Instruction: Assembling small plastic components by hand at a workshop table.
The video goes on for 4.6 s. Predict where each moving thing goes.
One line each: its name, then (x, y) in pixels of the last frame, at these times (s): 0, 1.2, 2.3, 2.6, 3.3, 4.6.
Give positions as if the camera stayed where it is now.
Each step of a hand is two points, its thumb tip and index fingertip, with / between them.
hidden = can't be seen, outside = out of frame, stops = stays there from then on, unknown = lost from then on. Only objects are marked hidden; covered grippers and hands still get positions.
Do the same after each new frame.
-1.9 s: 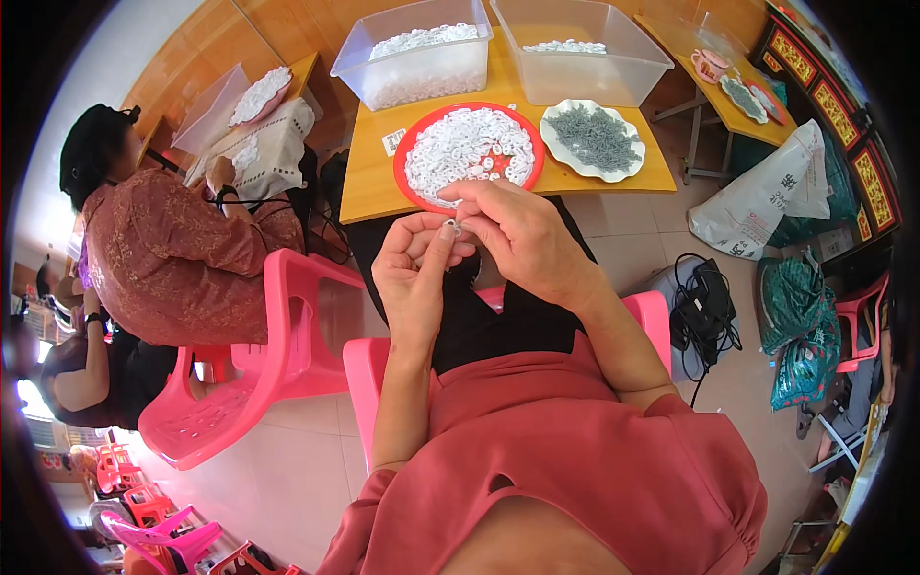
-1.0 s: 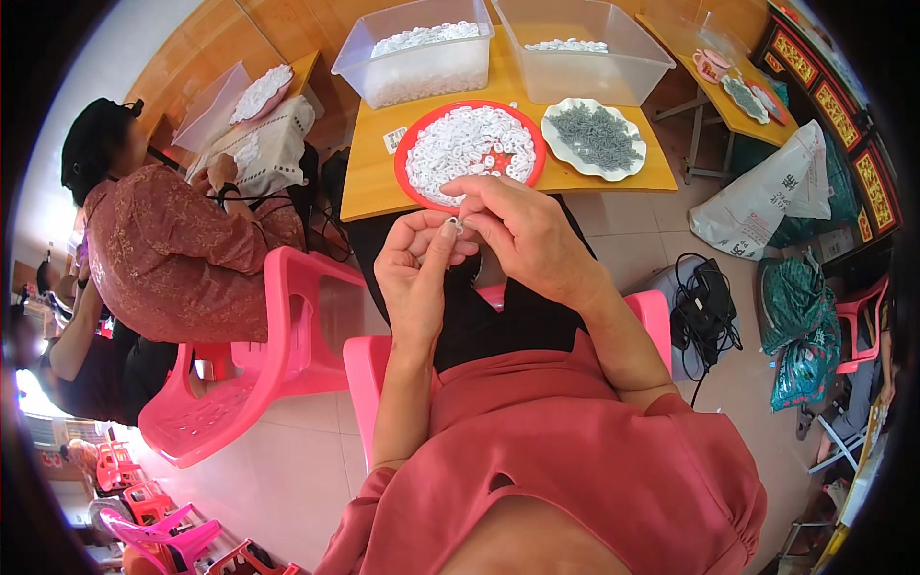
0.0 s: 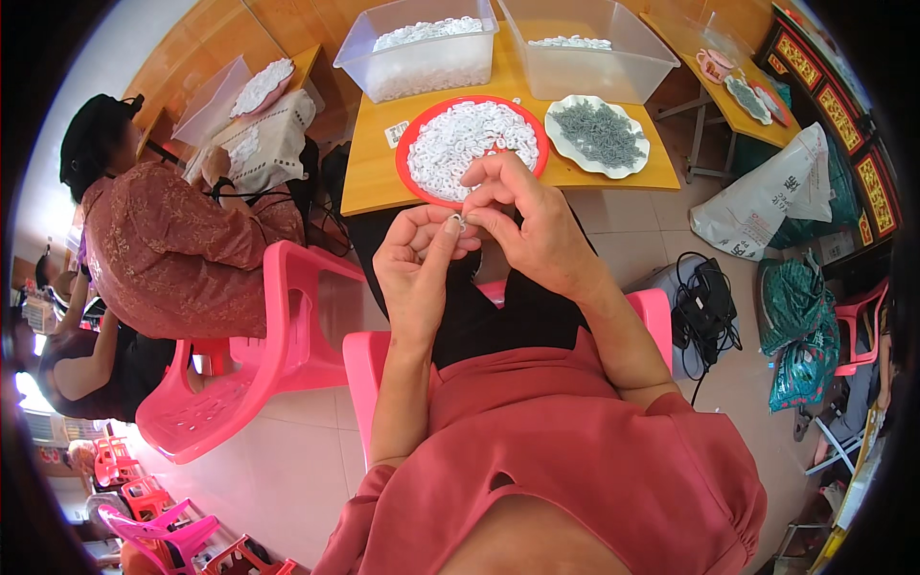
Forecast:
small white plastic base piece: (457, 220) (461, 215) (464, 218) (459, 215) (459, 216) (433, 208)
left hand: (455, 233)/(454, 225) (456, 227)/(457, 221) (465, 233)/(462, 228) (454, 229)/(452, 222) (456, 231)/(454, 228) (426, 219)/(427, 214)
right hand: (481, 221)/(480, 196) (480, 219)/(475, 202) (483, 223)/(495, 211) (480, 222)/(467, 198) (480, 224)/(480, 227) (497, 179)/(505, 171)

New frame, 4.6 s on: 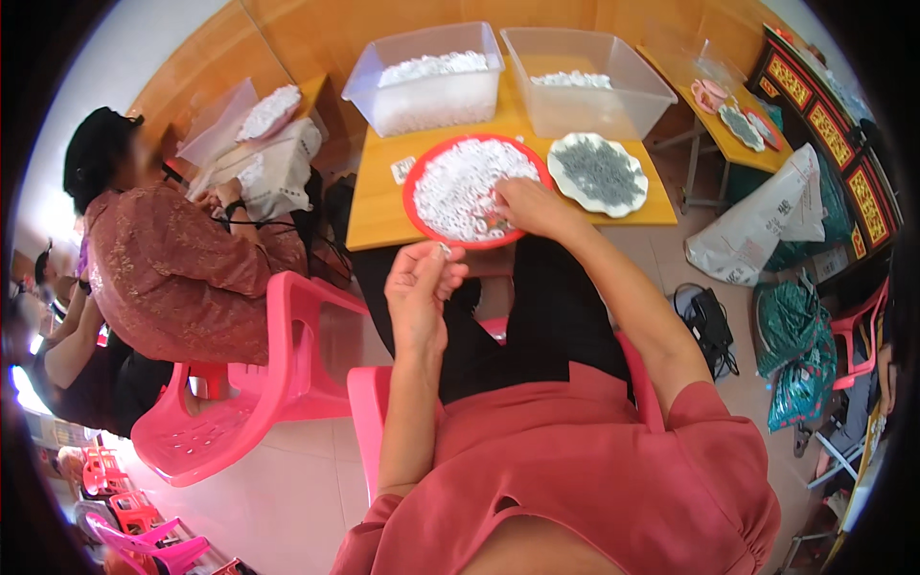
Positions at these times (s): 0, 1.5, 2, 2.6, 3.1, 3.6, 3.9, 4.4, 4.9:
small white plastic base piece: (444, 250) (445, 251) (443, 251) (457, 260) (458, 261) (458, 258) (459, 258) (465, 261) (460, 274)
small white plastic cover piece: hidden (470, 242) (470, 241) (468, 238) (469, 240) (462, 249) (462, 251) (467, 255) (461, 270)
left hand: (438, 261)/(439, 256) (437, 265)/(435, 259) (434, 266)/(430, 259) (451, 272)/(446, 268) (453, 272)/(449, 268) (454, 272)/(451, 268) (456, 273)/(455, 274) (463, 276)/(460, 281) (463, 283)/(472, 258)
right hand: (503, 220)/(510, 212) (482, 255)/(472, 247) (484, 258)/(477, 246) (490, 251)/(483, 240) (489, 252)/(482, 241) (480, 263)/(476, 246) (479, 266)/(482, 247) (486, 270)/(509, 257) (484, 275)/(518, 264)

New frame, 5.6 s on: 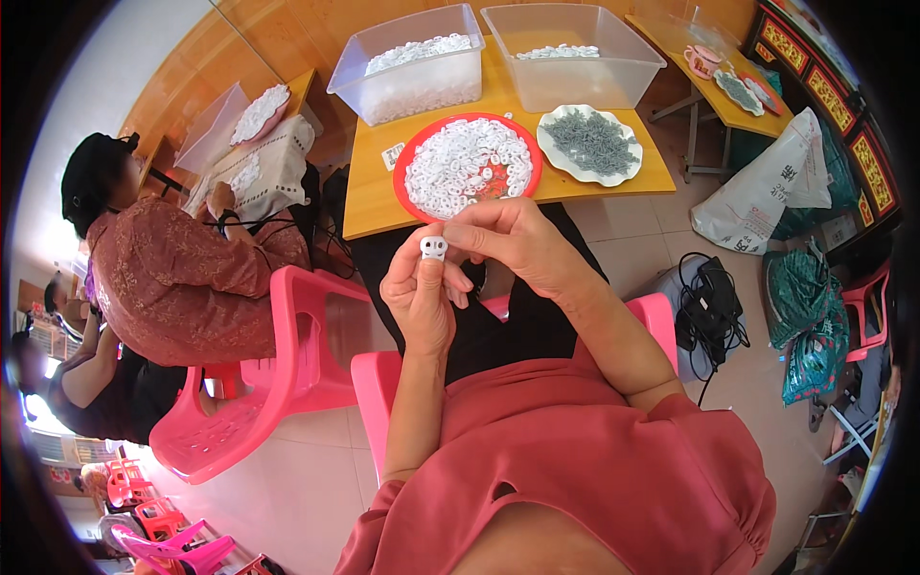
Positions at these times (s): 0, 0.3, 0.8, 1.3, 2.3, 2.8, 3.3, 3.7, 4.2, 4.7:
small white plastic base piece: (433, 252) (434, 247) (429, 235) (432, 235) (432, 238) (432, 244) (429, 236) (445, 237) (435, 235) (445, 238)
small white plastic cover piece: (434, 247) (434, 243) (429, 230) (429, 230) (430, 231) (441, 220) hidden hidden hidden hidden
left hand: (430, 263)/(436, 234) (432, 263)/(439, 234) (428, 255)/(431, 254) (432, 257)/(433, 256) (433, 258)/(432, 257) (429, 257)/(429, 256) (420, 250)/(425, 250) (437, 248)/(439, 251) (427, 246)/(428, 251) (436, 246)/(438, 253)
right hand: (453, 243)/(442, 248) (452, 251)/(439, 262) (451, 243)/(445, 243) (453, 241)/(450, 240) (454, 246)/(448, 249) (464, 225)/(453, 238) (488, 186)/(497, 189) (496, 188)/(488, 199) (509, 162)/(506, 176) (525, 119)/(531, 115)

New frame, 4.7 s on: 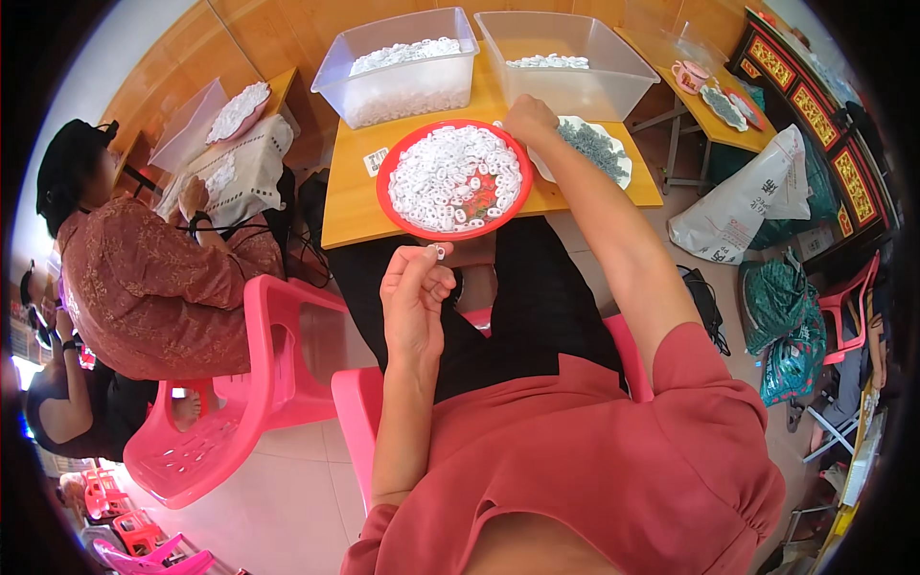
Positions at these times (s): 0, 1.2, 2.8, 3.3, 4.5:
left hand: (429, 261)/(431, 269) (415, 264)/(420, 267) (431, 264)/(432, 258) (431, 260)/(437, 260) (429, 261)/(441, 247)
right hand: (516, 127)/(522, 124) (487, 193)/(493, 190) (447, 255)/(445, 257) (473, 217)/(476, 219) (460, 265)/(453, 255)

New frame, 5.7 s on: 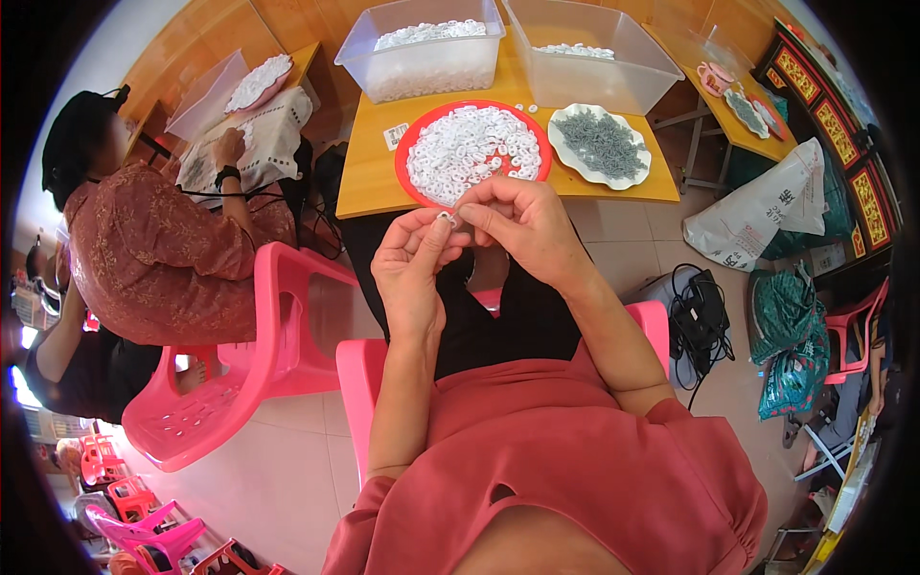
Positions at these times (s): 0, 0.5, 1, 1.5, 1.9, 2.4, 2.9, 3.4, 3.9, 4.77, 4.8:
right hand: (470, 221)/(464, 222) (468, 224)/(461, 224) (468, 224)/(462, 225) (467, 229)/(462, 228) (467, 232)/(463, 231) (464, 237)/(461, 234) (470, 227)/(463, 230) (466, 235)/(460, 236) (464, 237)/(459, 238) (518, 159)/(524, 158) (516, 160)/(522, 160)

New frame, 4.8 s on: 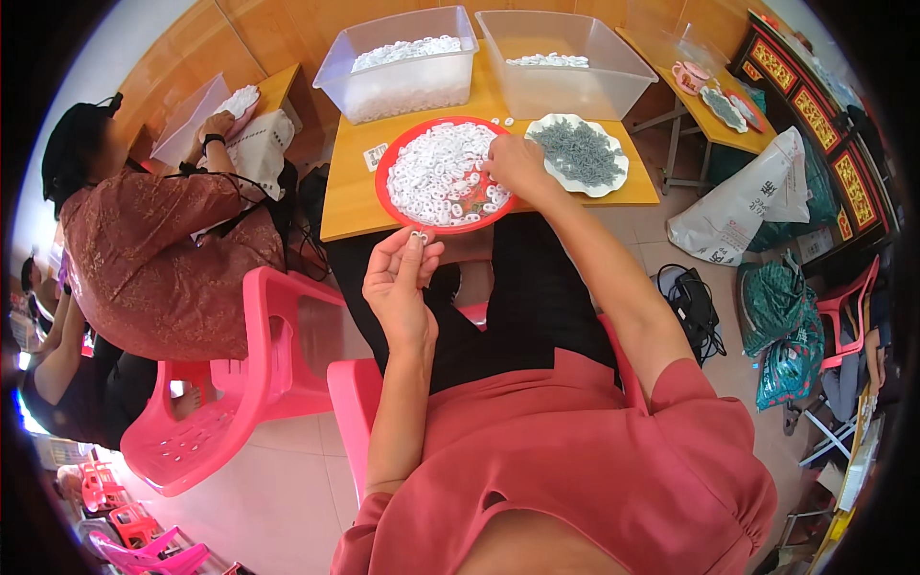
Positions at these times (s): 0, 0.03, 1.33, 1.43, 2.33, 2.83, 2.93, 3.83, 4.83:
small white plastic base piece: (421, 237) (421, 237) (449, 235) (459, 236) (466, 250) (435, 237) (435, 237) (437, 231) (426, 248)
small white plastic cover piece: hidden hidden (438, 213) (444, 214) (468, 223) (447, 217) (447, 215) (439, 221) (428, 244)
left hand: (417, 251)/(415, 241) (417, 251)/(415, 241) (441, 249)/(441, 235) (449, 249)/(450, 236) (455, 262)/(456, 251) (427, 251)/(424, 242) (429, 249)/(425, 241) (435, 250)/(417, 233) (423, 270)/(444, 232)
right hand: (495, 169)/(500, 169) (493, 171)/(499, 170) (454, 225)/(443, 232) (461, 223)/(449, 230) (479, 230)/(459, 223) (465, 229)/(447, 213) (464, 227)/(447, 212) (458, 236)/(446, 221) (447, 252)/(488, 236)

